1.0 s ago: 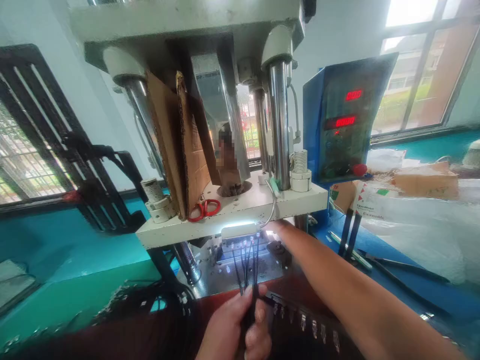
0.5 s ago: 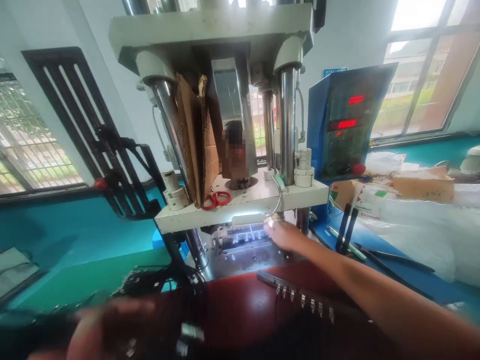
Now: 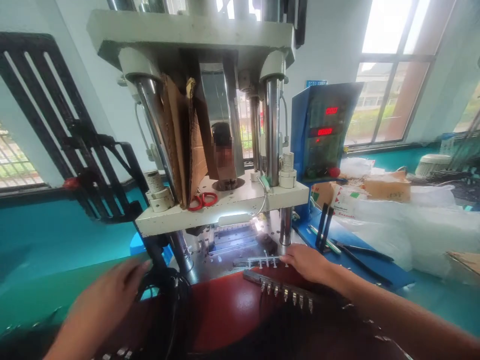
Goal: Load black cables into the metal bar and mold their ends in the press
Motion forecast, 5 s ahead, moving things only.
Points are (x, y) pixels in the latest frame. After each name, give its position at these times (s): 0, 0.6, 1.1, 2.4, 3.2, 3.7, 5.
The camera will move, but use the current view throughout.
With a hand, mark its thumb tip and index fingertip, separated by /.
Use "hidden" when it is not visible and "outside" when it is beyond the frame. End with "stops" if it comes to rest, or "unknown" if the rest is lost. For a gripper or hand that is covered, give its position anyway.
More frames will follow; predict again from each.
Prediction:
metal bar: (259, 263) (257, 264) (255, 263) (270, 258) (252, 261) (252, 261) (273, 258)
left hand: (146, 272)/(144, 279) (239, 264)/(245, 257) (247, 264)/(245, 259) (247, 261)/(244, 262) (247, 266)/(245, 262) (246, 265)/(245, 261) (247, 283)/(253, 273)
right hand: (282, 254)/(289, 263) (273, 263)/(273, 259) (270, 257)/(270, 267) unknown

